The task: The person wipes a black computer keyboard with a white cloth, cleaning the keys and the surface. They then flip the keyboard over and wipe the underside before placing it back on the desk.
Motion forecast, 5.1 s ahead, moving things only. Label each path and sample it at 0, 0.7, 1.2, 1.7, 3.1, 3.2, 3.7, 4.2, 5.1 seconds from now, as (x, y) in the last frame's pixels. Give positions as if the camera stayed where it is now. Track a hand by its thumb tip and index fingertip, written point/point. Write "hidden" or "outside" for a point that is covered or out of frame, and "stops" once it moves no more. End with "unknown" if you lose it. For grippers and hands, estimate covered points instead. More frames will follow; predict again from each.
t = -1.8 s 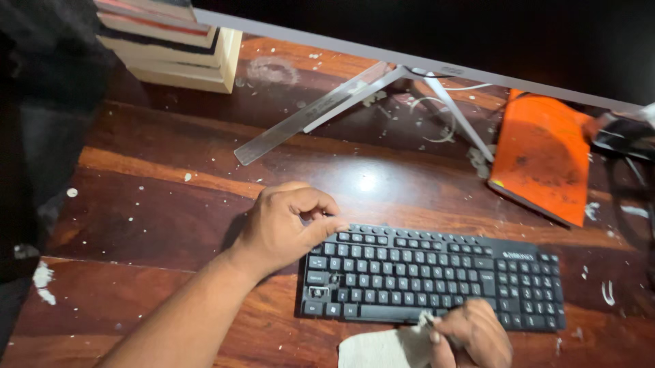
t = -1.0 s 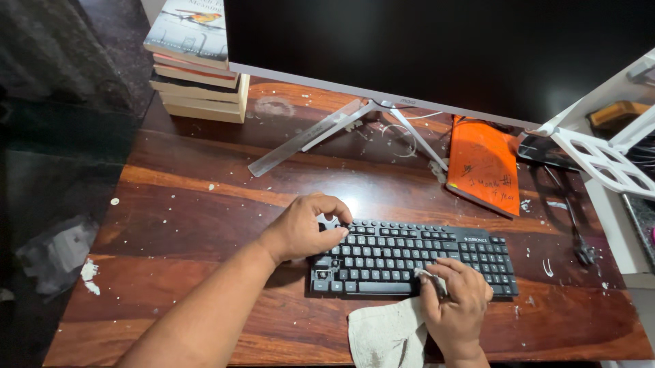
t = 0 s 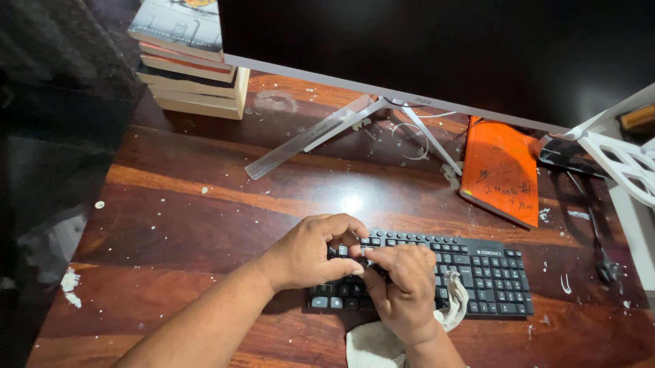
small black keycap: (363, 262) (367, 264) (369, 264) (347, 273) (345, 270) (344, 271) (346, 273) stops
left hand: (356, 272)/(364, 238) (357, 263)/(368, 236) (350, 242)/(357, 215) (330, 205)/(330, 187) (330, 209)/(334, 191) stops
right hand: (361, 269)/(368, 252) (354, 269)/(369, 255) (361, 273)/(370, 259) (343, 282)/(344, 268) (342, 272)/(343, 268) (341, 273)/(342, 268) (341, 273)/(341, 270) (348, 301)/(340, 283) (345, 279)/(346, 271)

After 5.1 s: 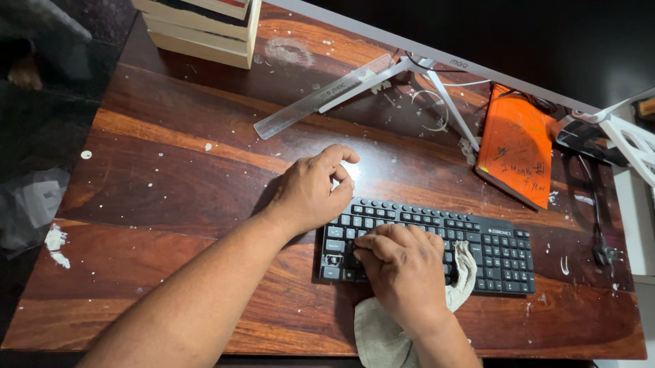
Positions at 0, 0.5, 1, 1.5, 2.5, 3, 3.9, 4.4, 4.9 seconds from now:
left hand: (346, 179)/(352, 158) (346, 180)/(352, 160) (348, 182)/(353, 161) (347, 180)/(352, 161) (347, 184)/(353, 166) (353, 240)/(365, 200) (351, 241)/(367, 195) (350, 242)/(369, 194) (354, 214)/(365, 182)
right hand: (359, 251)/(360, 243) (349, 251)/(354, 243) (349, 251)/(354, 246) (351, 270)/(353, 243) (397, 273)/(399, 258) (376, 317)/(381, 298) (342, 282)/(357, 247) (343, 281)/(356, 248) (338, 286)/(356, 242)

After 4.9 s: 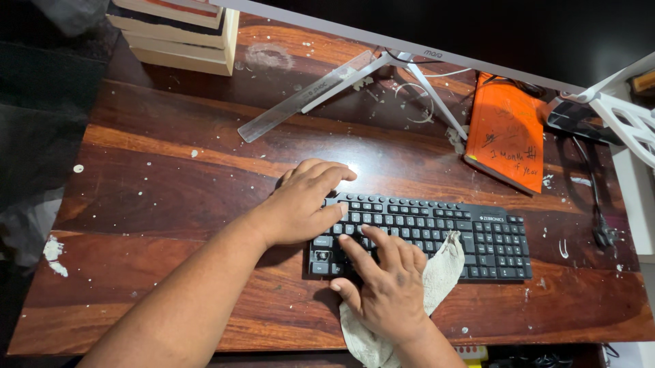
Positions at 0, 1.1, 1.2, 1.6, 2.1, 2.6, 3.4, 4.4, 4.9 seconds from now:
left hand: (341, 210)/(351, 179) (331, 245)/(337, 234) (332, 241)/(337, 234) (334, 246)/(336, 230) (336, 243)/(331, 241) (331, 244)/(329, 228) (327, 236)/(330, 228) (329, 238)/(331, 229) (322, 233)/(328, 225)
right hand: (328, 281)/(344, 238) (353, 270)/(368, 250) (352, 269)/(367, 249) (354, 268)/(365, 253) (355, 269)/(365, 253) (383, 276)/(393, 265) (396, 273)/(403, 264) (392, 273)/(395, 270) (392, 273)/(395, 270)

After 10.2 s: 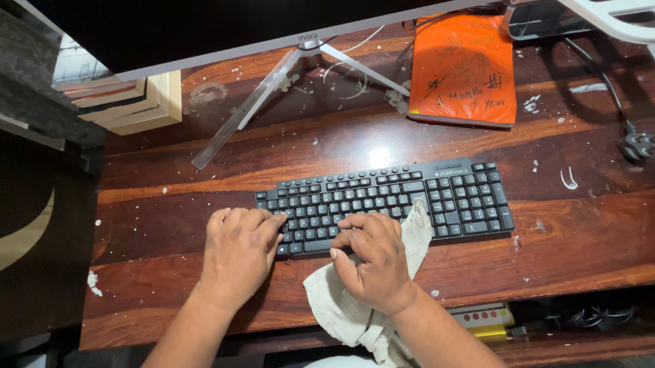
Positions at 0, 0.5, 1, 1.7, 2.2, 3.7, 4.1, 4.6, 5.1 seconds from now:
left hand: (281, 237)/(284, 216) (281, 238)/(278, 223) (279, 240)/(276, 224) (281, 238)/(281, 222) (281, 237)/(282, 222) (277, 232)/(283, 222) (279, 231)/(276, 233) (277, 229)/(278, 232) (276, 233)/(282, 228)

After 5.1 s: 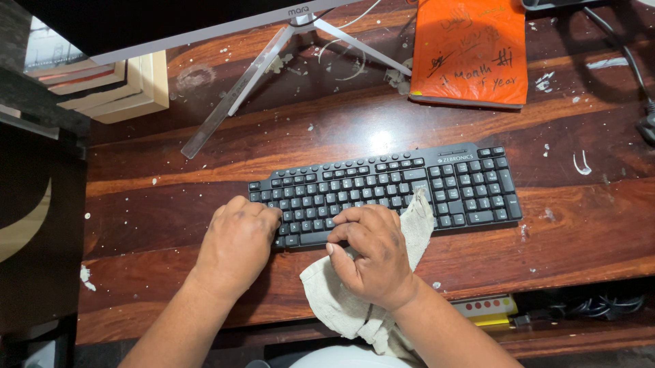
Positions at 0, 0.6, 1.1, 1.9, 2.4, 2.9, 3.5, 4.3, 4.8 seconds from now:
left hand: (268, 224)/(275, 218) (261, 230)/(269, 216) (267, 235)/(275, 218) (248, 230)/(256, 214) (269, 246)/(281, 230) (264, 239)/(280, 225) (259, 239)/(272, 218) (314, 256)/(269, 208) (321, 263)/(288, 213)

